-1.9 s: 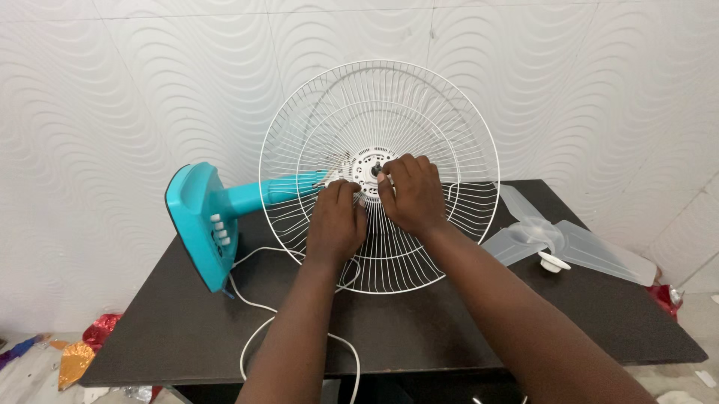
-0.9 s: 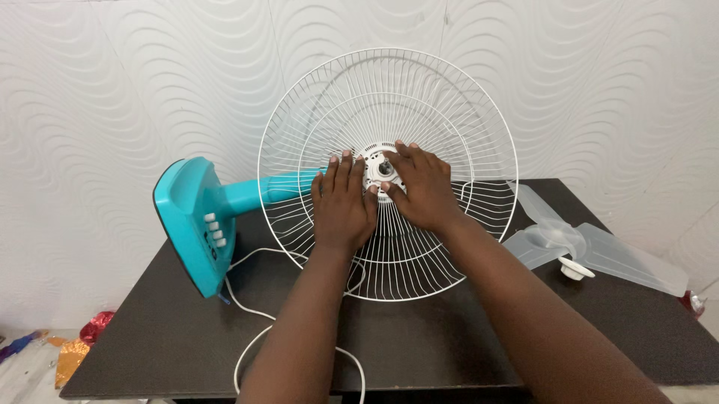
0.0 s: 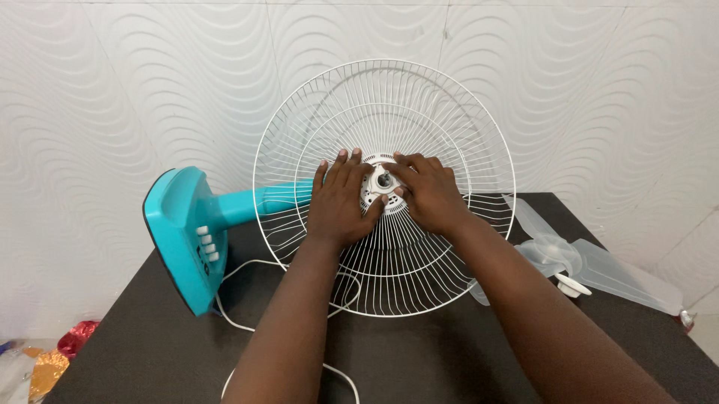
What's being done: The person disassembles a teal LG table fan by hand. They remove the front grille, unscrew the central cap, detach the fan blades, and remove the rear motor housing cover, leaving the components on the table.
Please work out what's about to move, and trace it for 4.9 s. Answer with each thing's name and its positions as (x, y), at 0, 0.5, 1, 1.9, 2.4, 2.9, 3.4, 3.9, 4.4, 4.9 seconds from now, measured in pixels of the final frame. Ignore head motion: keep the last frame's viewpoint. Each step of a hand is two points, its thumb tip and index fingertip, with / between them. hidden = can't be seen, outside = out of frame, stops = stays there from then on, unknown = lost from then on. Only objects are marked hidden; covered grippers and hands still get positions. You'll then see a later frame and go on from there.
left hand: (384, 196)/(368, 168) (389, 199)/(364, 169) (385, 199)/(366, 183) (386, 199)/(367, 189) (385, 199)/(369, 189) (380, 203)/(366, 177) (378, 202)/(368, 186) (384, 211)/(373, 167) (388, 208)/(372, 164) (383, 200)/(373, 164)

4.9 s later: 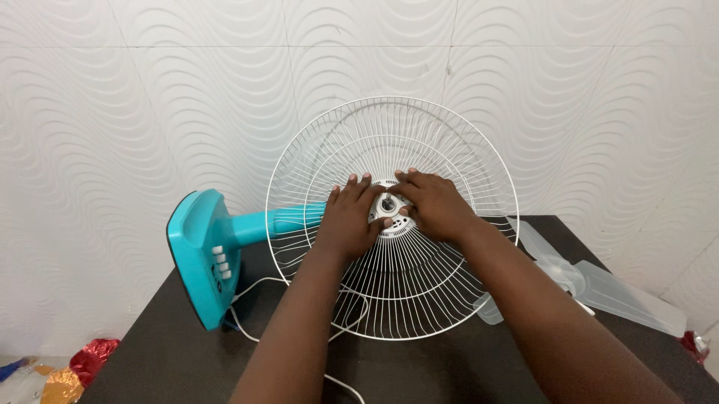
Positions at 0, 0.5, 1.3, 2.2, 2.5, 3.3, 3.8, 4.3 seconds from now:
teal table fan with white wire rear grille: (352, 212) (351, 213) (347, 210) (349, 223) stops
left hand: (390, 220)/(380, 187) (317, 208)/(317, 183) (275, 191)/(273, 200) (282, 196)/(273, 185) (371, 214)/(373, 194) (391, 219)/(378, 191) (391, 221)/(379, 191) (378, 212)/(382, 188)
right hand: (401, 211)/(390, 189) (383, 227)/(391, 191) (377, 193)/(379, 178) (366, 202)/(388, 199) (374, 216)/(385, 191) (402, 210)/(395, 192) stops

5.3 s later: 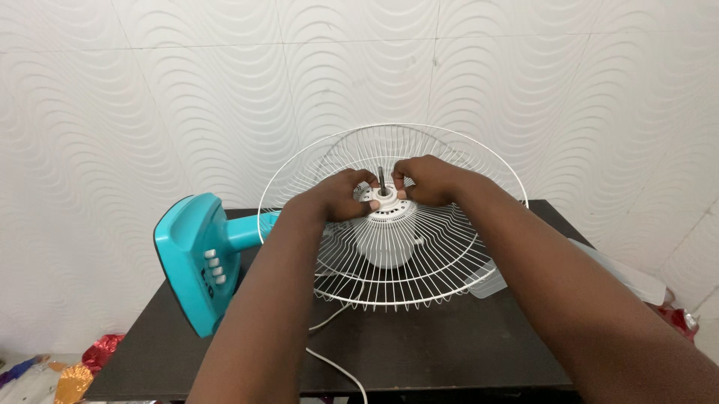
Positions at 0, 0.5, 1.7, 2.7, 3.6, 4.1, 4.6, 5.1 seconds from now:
left hand: (376, 210)/(375, 185) (381, 211)/(374, 187) (378, 209)/(370, 191) (375, 212)/(364, 203) (374, 212)/(363, 204) (373, 211)/(373, 190) stops
right hand: (397, 201)/(400, 188) (404, 197)/(406, 192) (386, 210)/(404, 190) (401, 210)/(391, 189) stops

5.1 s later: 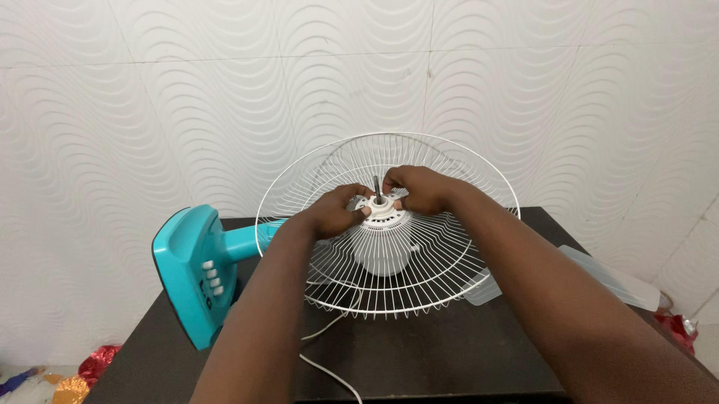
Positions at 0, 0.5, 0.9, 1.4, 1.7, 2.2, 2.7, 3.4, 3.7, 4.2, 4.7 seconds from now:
right hand: (395, 209)/(386, 193) (397, 210)/(398, 201) (398, 206)/(397, 199) (386, 222)/(407, 203) (386, 220)/(403, 202) (389, 217)/(395, 198) (392, 211)/(383, 192) (398, 207)/(386, 194) (401, 205)/(397, 196) (405, 210)/(397, 194) (395, 212)/(399, 197)

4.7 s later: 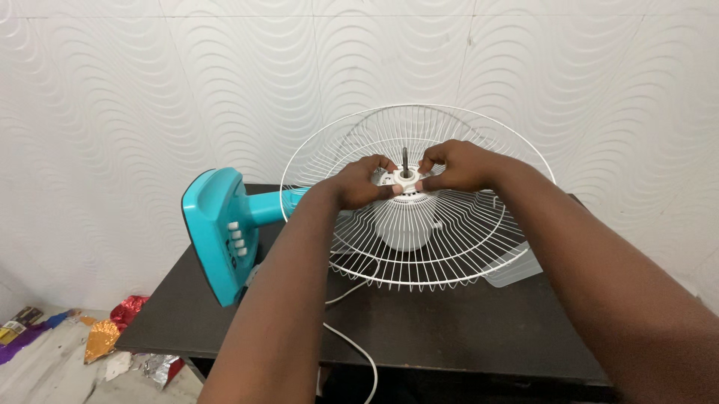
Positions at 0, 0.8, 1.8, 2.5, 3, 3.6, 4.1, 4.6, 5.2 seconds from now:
right hand: (421, 190)/(426, 176) (402, 194)/(434, 181) (421, 190)/(418, 170) (423, 183)/(410, 168) (424, 177)/(419, 163) (421, 186)/(412, 169) (426, 180)/(416, 164) (426, 188)/(415, 170) (430, 183)/(427, 171)

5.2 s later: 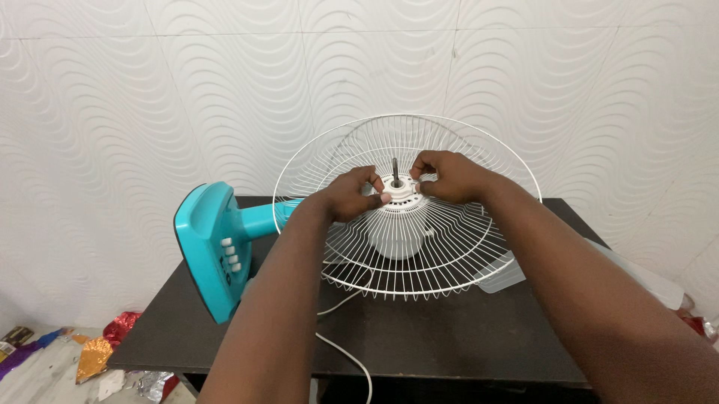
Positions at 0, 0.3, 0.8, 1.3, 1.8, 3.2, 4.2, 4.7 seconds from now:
left hand: (392, 200)/(379, 190) (391, 201)/(382, 179) (391, 201)/(379, 172) (387, 200)/(378, 186) (391, 200)/(381, 177) (390, 201)/(381, 173) (392, 200)/(380, 182) (389, 201)/(377, 187)

